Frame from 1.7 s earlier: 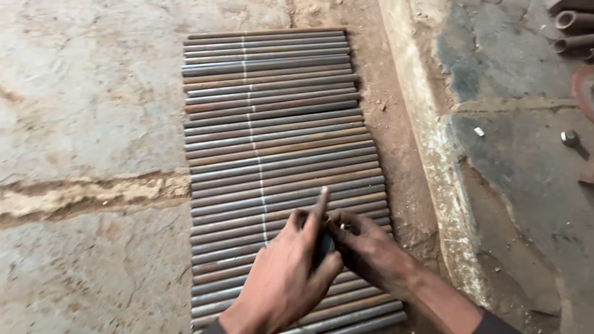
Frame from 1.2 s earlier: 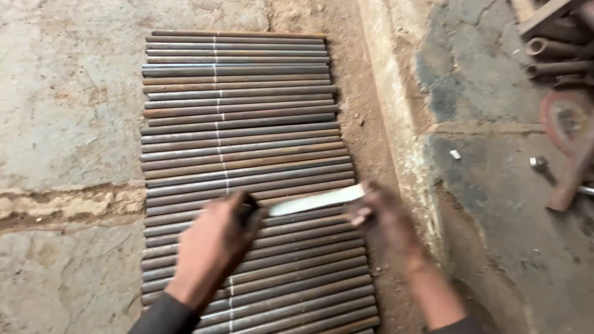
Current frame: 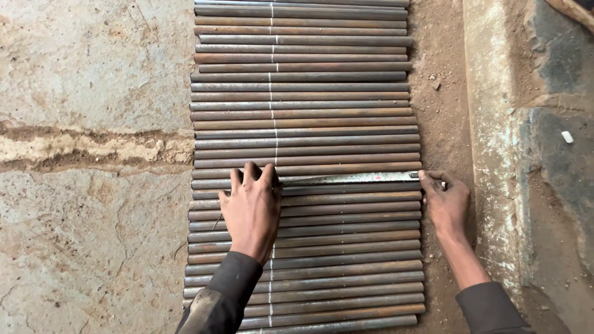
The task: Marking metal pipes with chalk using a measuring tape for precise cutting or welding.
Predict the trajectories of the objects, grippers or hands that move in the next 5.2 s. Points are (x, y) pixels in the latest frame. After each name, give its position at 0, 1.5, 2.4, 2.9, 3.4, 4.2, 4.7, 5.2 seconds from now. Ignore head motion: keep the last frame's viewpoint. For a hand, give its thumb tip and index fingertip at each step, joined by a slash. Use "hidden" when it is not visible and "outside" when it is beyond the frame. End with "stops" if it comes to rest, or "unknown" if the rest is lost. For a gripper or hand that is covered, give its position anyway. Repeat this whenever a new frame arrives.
tape measure: (311, 180) (310, 167) (308, 163) (311, 162) (328, 149) (315, 151) stops
small white chalk piece: hidden (353, 165) (352, 164) (382, 171) (380, 188) (360, 158) (362, 152) (352, 152)
left hand: (277, 187)/(268, 171) (277, 178)/(273, 153) (283, 170)/(276, 153) (285, 172)/(276, 151) (297, 153)/(285, 151) (285, 159)/(278, 142) (280, 161)/(274, 142) (278, 166)/(276, 136)
right hand: (421, 178)/(424, 178) (354, 170)/(355, 160) (349, 168)/(351, 152) (378, 177)/(380, 168) (377, 192)/(380, 186) (363, 161)/(365, 154) (363, 155)/(362, 146) (356, 153)/(354, 146)

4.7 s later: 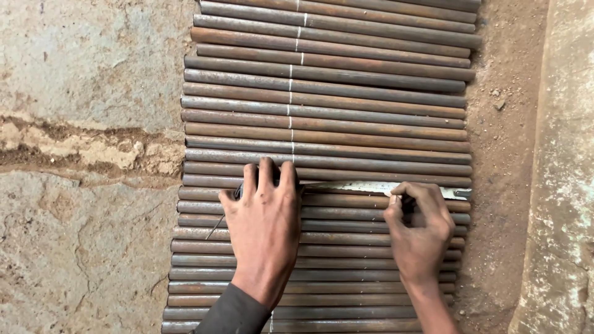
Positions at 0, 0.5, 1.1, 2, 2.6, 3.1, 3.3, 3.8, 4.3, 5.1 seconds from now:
tape measure: (329, 186) (330, 185) (335, 188) (349, 183) (341, 172) (338, 171) (339, 174) (345, 178) (355, 184) (355, 167)
small white chalk piece: (393, 195) (381, 193) (391, 219) (395, 221) (385, 181) (384, 178) (392, 183) (407, 203) (405, 209) (407, 202)
left hand: (285, 195)/(282, 167) (283, 199)/(285, 159) (286, 197)/(285, 162) (314, 186)/(297, 177) (292, 189)/(295, 154) (295, 186)/(295, 155) (296, 184)/(295, 153) (300, 191)/(301, 156) (319, 188)/(308, 173) (321, 171)/(306, 165)
right hand: (394, 199)/(394, 189) (384, 195)/(385, 186) (393, 224)/(397, 217) (399, 228)/(402, 221) (391, 185)/(392, 172) (388, 181)/(389, 172) (394, 187)/(396, 180) (411, 210)/(413, 201) (409, 213)/(412, 208) (410, 209)/(414, 198)

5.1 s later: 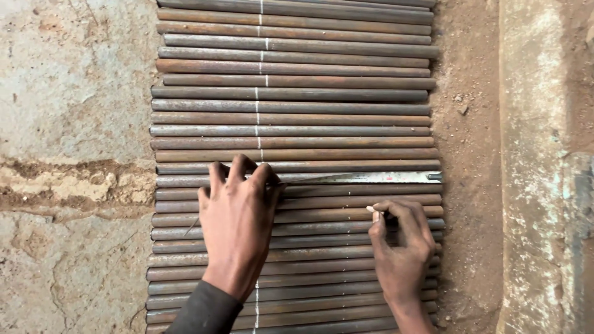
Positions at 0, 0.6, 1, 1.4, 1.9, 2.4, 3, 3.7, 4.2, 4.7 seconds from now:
tape measure: (314, 180) (304, 174) (302, 175) (311, 178) (319, 172) (316, 166) (306, 163) (307, 162) (311, 158) (318, 161)
small white chalk piece: (372, 210) (348, 180) (356, 183) (362, 223) (360, 226) (372, 193) (357, 163) (371, 160) (388, 166) (372, 167)
left hand: (280, 188)/(266, 183) (271, 186)/(263, 166) (270, 188)/(261, 167) (279, 185)/(265, 166) (289, 177)/(276, 175) (278, 176)/(269, 167) (274, 169)/(269, 168) (276, 168)/(268, 165) (278, 162)/(272, 158) (288, 163)/(277, 162)
right hand: (376, 216)/(378, 205) (352, 184)/(353, 173) (360, 189)/(360, 180) (364, 228)/(368, 221) (364, 230)/(368, 223) (376, 201)/(378, 193) (362, 168)/(361, 155) (375, 165)/(373, 155) (392, 176)/(393, 167) (377, 177)/(376, 165)

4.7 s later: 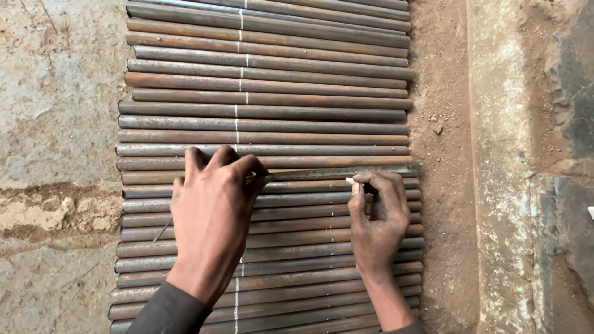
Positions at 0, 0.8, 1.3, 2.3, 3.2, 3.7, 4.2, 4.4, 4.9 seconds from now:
tape measure: (297, 175) (297, 172) (291, 169) (282, 170) (292, 163) (281, 158) (278, 155) (278, 155) (289, 160)
small white chalk piece: (352, 181) (348, 179) (352, 174) (341, 172) (344, 178) (333, 162) (322, 162) (342, 159) (305, 181)
left hand: (266, 178)/(255, 177) (267, 175)/(255, 173) (257, 177)/(250, 173) (239, 178)/(243, 173) (258, 165)/(246, 162) (236, 164)/(236, 155) (241, 161)/(237, 156) (242, 162)/(235, 154) (256, 156)/(242, 159)
right hand: (357, 191)/(355, 178) (352, 186)/(351, 177) (354, 180)/(356, 172) (343, 175)/(342, 167) (350, 181)/(347, 176) (335, 165)/(334, 155) (326, 163)/(325, 153) (338, 162)/(337, 154) (310, 183)/(311, 176)

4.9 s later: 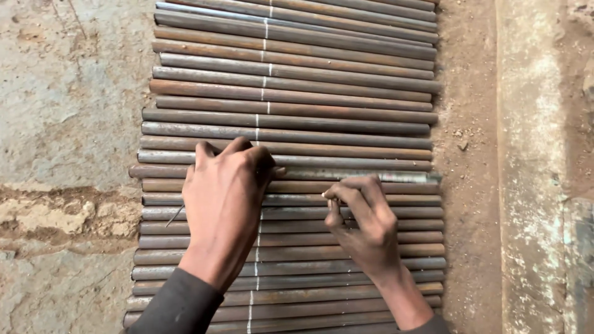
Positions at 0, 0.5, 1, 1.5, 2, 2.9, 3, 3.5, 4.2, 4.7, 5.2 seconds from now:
tape measure: (311, 173) (316, 168) (302, 161) (298, 159) (282, 143) (305, 169) (308, 170) (305, 166) (292, 163) (289, 163) (294, 164)
small white chalk piece: (327, 195) (339, 191) (351, 173) (320, 185) (423, 168) (441, 196) (440, 196) (435, 193) (341, 168) (333, 170) (368, 197)
left hand: (278, 168)/(264, 171) (279, 169)/(266, 167) (263, 162)/(254, 160) (269, 161)/(256, 161) (252, 151)/(233, 152) (272, 169)/(254, 165) (273, 169)/(257, 166) (269, 168)/(256, 164) (250, 166)/(245, 154) stops
right hand: (332, 197)/(333, 190) (346, 194)/(346, 186) (356, 177)/(354, 168) (332, 184)/(334, 180) (423, 174)/(428, 167) (445, 202)/(448, 199) (444, 202)/(447, 200) (438, 200)/(440, 197) (339, 169)/(341, 161) (335, 169)/(337, 163) (371, 206)/(372, 197)

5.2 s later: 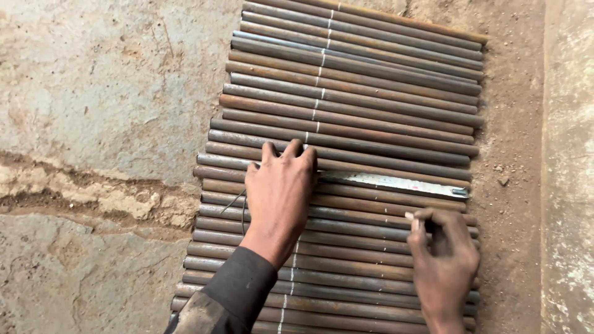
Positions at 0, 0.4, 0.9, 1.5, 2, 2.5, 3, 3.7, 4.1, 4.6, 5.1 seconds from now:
tape measure: (345, 176) (350, 177) (367, 173) (360, 167) (352, 163) stops
small white chalk piece: (411, 216) (401, 227) (403, 229) (406, 227) (395, 170) (389, 173) (397, 167) (400, 181) (400, 184) (407, 164) (392, 172)
left hand: (304, 173)/(304, 164) (317, 174)/(308, 163) (340, 167)/(332, 163) (323, 163)/(322, 155) (316, 160)/(313, 152) (314, 159)/(313, 151) (317, 160)/(314, 152) stops
right hand: (414, 225)/(415, 216) (406, 235)/(411, 230) (408, 236)/(414, 232) (411, 233)/(416, 230) (394, 175)/(397, 169) (390, 174)/(392, 169) (401, 173)/(402, 167) (403, 184)/(413, 177) (406, 187)/(406, 176) (408, 170)/(409, 163) (393, 175)/(396, 164)

